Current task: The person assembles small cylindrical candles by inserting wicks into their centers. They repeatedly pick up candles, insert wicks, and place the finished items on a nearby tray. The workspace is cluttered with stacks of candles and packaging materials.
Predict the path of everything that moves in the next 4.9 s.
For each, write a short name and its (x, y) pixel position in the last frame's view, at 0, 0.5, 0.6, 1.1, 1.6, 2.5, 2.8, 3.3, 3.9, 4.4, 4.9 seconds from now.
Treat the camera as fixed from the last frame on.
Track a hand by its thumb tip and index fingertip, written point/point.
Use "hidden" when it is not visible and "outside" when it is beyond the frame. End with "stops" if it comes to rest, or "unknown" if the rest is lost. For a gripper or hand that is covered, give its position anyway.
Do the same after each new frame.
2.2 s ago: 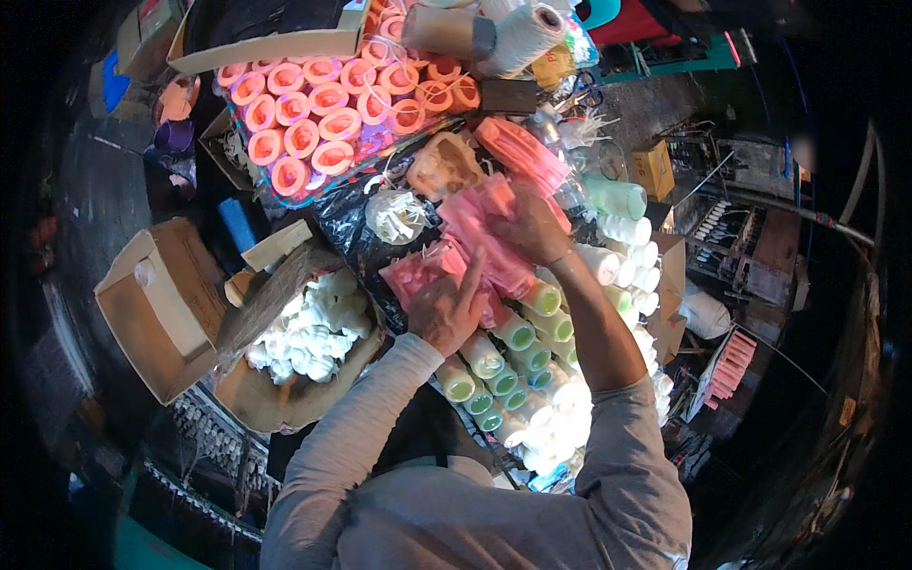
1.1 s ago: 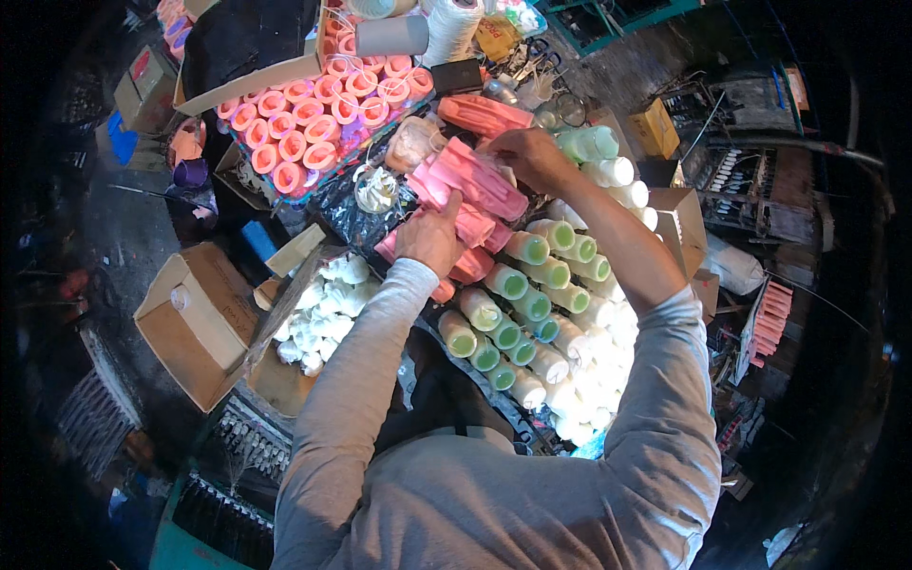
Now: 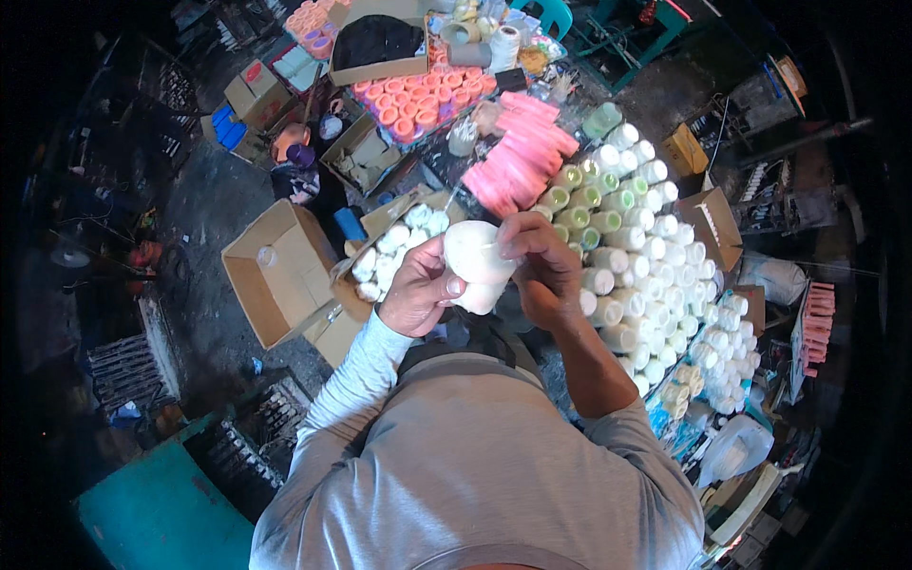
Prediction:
beige rubber candle mold: (477, 264) (542, 379) (576, 392) (605, 471) (644, 464) (659, 431) (664, 419) stops
left hand: (452, 274)/(470, 231) (511, 393)/(526, 386) (535, 416)/(548, 410) (593, 473)/(594, 469) (600, 472)/(604, 467) (722, 446)/(716, 456) (781, 375)/(774, 384) (635, 427)/(631, 406) (576, 430)/(563, 412) (551, 417)/(535, 398) (510, 355)/(496, 334)
right hand: (510, 259)/(513, 242) (563, 392)/(567, 360) (599, 399)/(592, 376) (607, 475)/(613, 471) (642, 467)/(647, 461) (644, 482)/(634, 477) (701, 469)/(695, 469) (698, 427)/(698, 427) (673, 421)/(677, 411) (647, 425)/(650, 415) (605, 429)/(610, 417)

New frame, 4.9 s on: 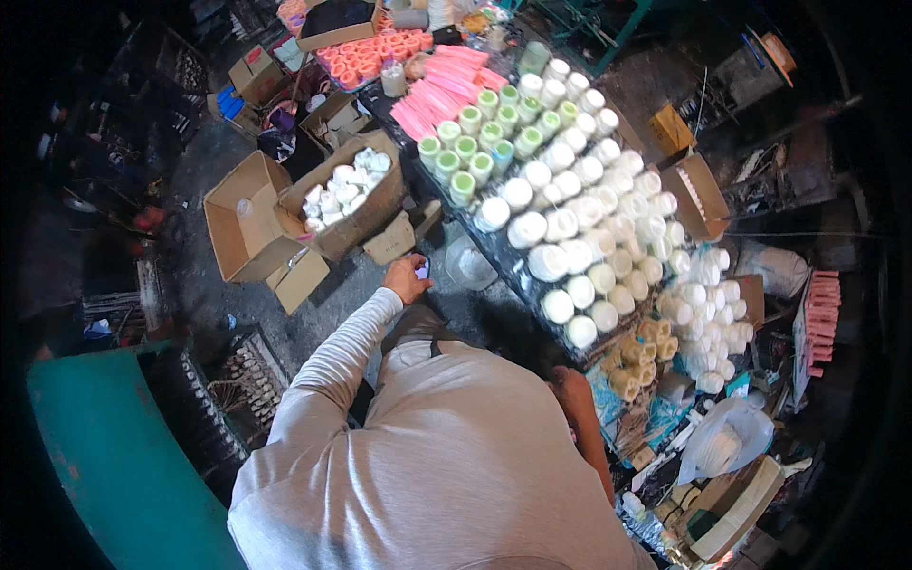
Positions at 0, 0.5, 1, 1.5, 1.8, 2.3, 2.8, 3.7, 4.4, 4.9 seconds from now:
bunch of long pink molds: (442, 90) (442, 90) (453, 82) (454, 74) stops
left hand: (431, 283)/(420, 262) (427, 142)/(402, 136) (458, 112)/(407, 121) (458, 100)/(413, 95) (447, 106)/(415, 105) (399, 226)/(397, 214) (445, 293)/(449, 273) (488, 354)/(483, 329) (498, 365)/(492, 340) (549, 387)/(559, 360)
right hand: (546, 385)/(554, 372) (487, 381)/(495, 377) (471, 378)/(476, 375) (457, 366)/(466, 366) (458, 365)/(469, 364) (463, 347)/(472, 350) (550, 378)/(559, 381) (626, 352)/(645, 348) (639, 351)/(639, 348) (645, 352)/(645, 353)

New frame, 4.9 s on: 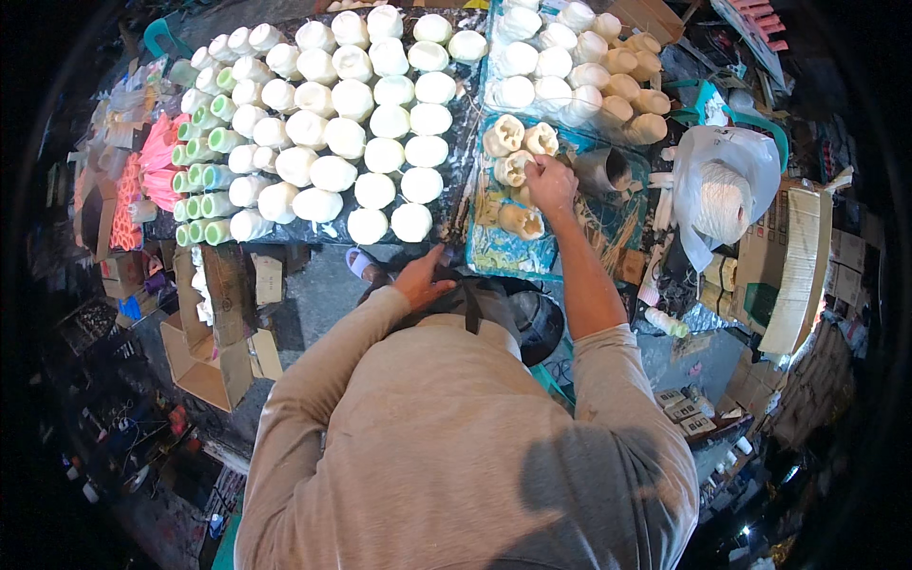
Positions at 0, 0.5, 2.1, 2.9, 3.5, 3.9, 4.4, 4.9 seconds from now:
beige rubber candle mold: (522, 221) (522, 221) (537, 233) (563, 254) (514, 227) (497, 213) stops
left hand: (450, 287)/(442, 250) (464, 298)/(463, 269) (476, 240)/(466, 204) (543, 281)/(540, 236) (506, 295)/(512, 263) (477, 233)/(476, 204) (432, 280)/(425, 251) (344, 311)/(338, 296)
right hand: (527, 163)/(533, 162) (467, 209)/(477, 210) (550, 238)/(553, 225) (574, 267)/(575, 258) (528, 237)/(526, 230) (509, 219)/(515, 210) (535, 247)/(537, 253) (378, 293)/(380, 273)

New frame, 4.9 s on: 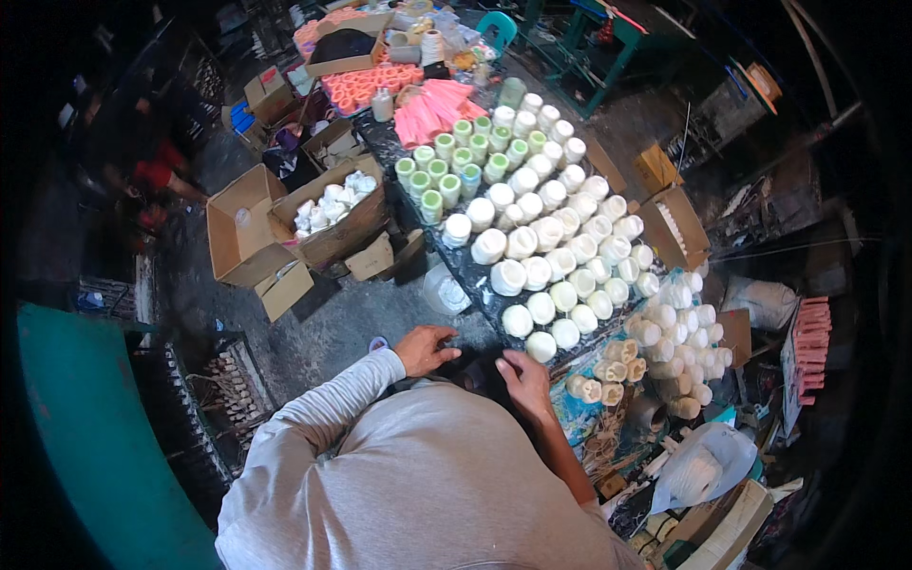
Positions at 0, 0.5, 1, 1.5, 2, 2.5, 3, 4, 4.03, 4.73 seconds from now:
clear plastic bottle: hidden hidden hidden (484, 103) (478, 90) (472, 65) (342, 122) (417, 380) (423, 385) (453, 378)
orange bottle cap: hidden hidden hidden hidden hidden hidden (341, 55) (464, 427) (475, 435) hidden
left hand: (455, 349)/(453, 337) (316, 287)/(323, 279) (300, 352)/(292, 339) (293, 264)/(288, 259) (319, 226)/(315, 222) (333, 190)/(332, 185) (344, 127)/(352, 113) (401, 405)/(431, 377) (410, 409)/(440, 381) (446, 410)/(463, 373)
right hand: (499, 364)/(505, 354) (366, 327)/(373, 306) (457, 139)/(467, 136) (493, 110)/(497, 110) (483, 103)/(490, 90) (476, 84)/(492, 68) (337, 172)/(360, 154) (440, 406)/(450, 399) (449, 417)/(460, 404) (576, 419)/(583, 414)

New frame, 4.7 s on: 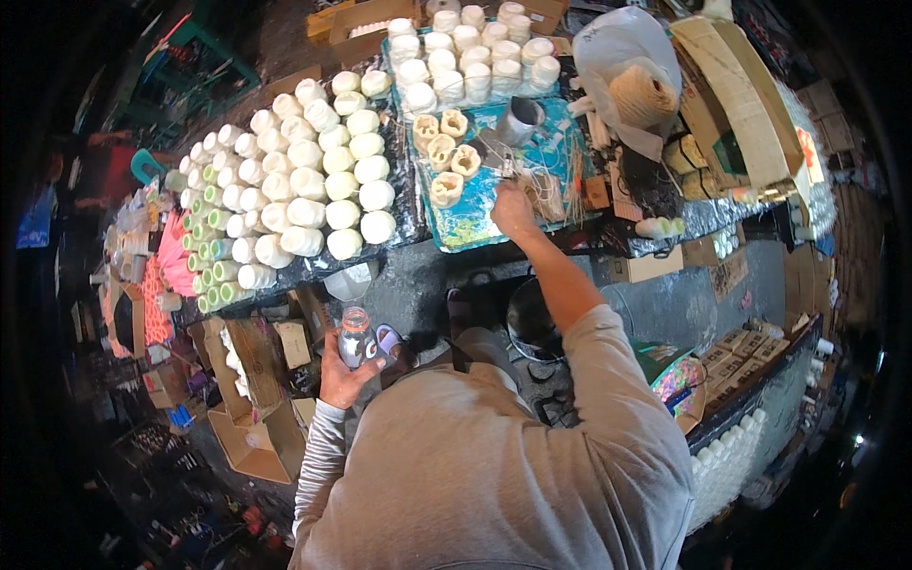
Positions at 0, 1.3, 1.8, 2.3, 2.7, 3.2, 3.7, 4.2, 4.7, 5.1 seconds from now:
clear plastic bottle: (356, 339) (350, 325) (325, 340) (323, 360) (319, 366) (321, 364) (318, 366) (309, 367) (315, 353) (310, 357)
small knife: hidden (466, 271) (355, 356) (346, 382) (342, 385) (341, 375) (330, 378) (326, 370) (318, 365) (324, 363)
left hand: (379, 361)/(354, 329) (369, 351)/(338, 324) (341, 362)/(313, 350) (342, 381)/(307, 370) (340, 388)/(305, 378) (339, 385)/(308, 380) (336, 388)/(303, 380) (327, 385)/(300, 368) (339, 370)/(317, 360) (332, 375)/(316, 369)
right hand: (499, 204)/(498, 193) (463, 311)/(466, 299) (381, 364)/(371, 344) (375, 389)/(370, 374) (371, 392)/(366, 379) (363, 382)/(363, 373) (350, 385)/(348, 374) (344, 372)/(341, 360) (335, 367)/(334, 357) (342, 361)/(340, 351)

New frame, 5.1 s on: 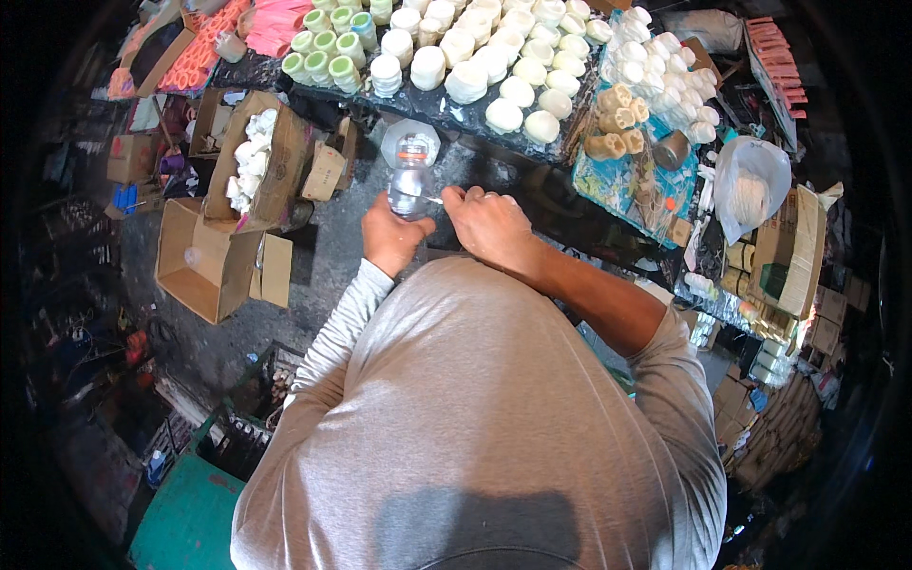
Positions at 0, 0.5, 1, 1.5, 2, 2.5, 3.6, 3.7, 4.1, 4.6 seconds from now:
clear plastic bottle: (410, 187) (397, 205) (406, 207) (409, 208) (408, 213) (401, 239) (308, 326) (305, 328) (291, 340) hidden
small knife: (436, 201) (433, 200) (439, 197) (440, 198) (443, 194) (437, 191) (506, 223) (508, 224) (525, 224) hidden
left hand: (426, 220)/(404, 204) (417, 221)/(403, 197) (423, 228)/(422, 219) (425, 228)/(414, 216) (428, 241)/(417, 219) (411, 271)/(413, 244) (309, 299)/(313, 308) (308, 305)/(312, 316) (284, 317)/(290, 319) (273, 348)/(281, 348)
right hand: (463, 212)/(467, 201) (450, 205)/(460, 200) (465, 204)/(463, 195) (457, 207)/(457, 194) (450, 202)/(451, 187) (447, 203)/(446, 192) (507, 246)/(518, 238) (509, 246)/(519, 239) (524, 243)/(534, 236) (636, 211)/(645, 217)

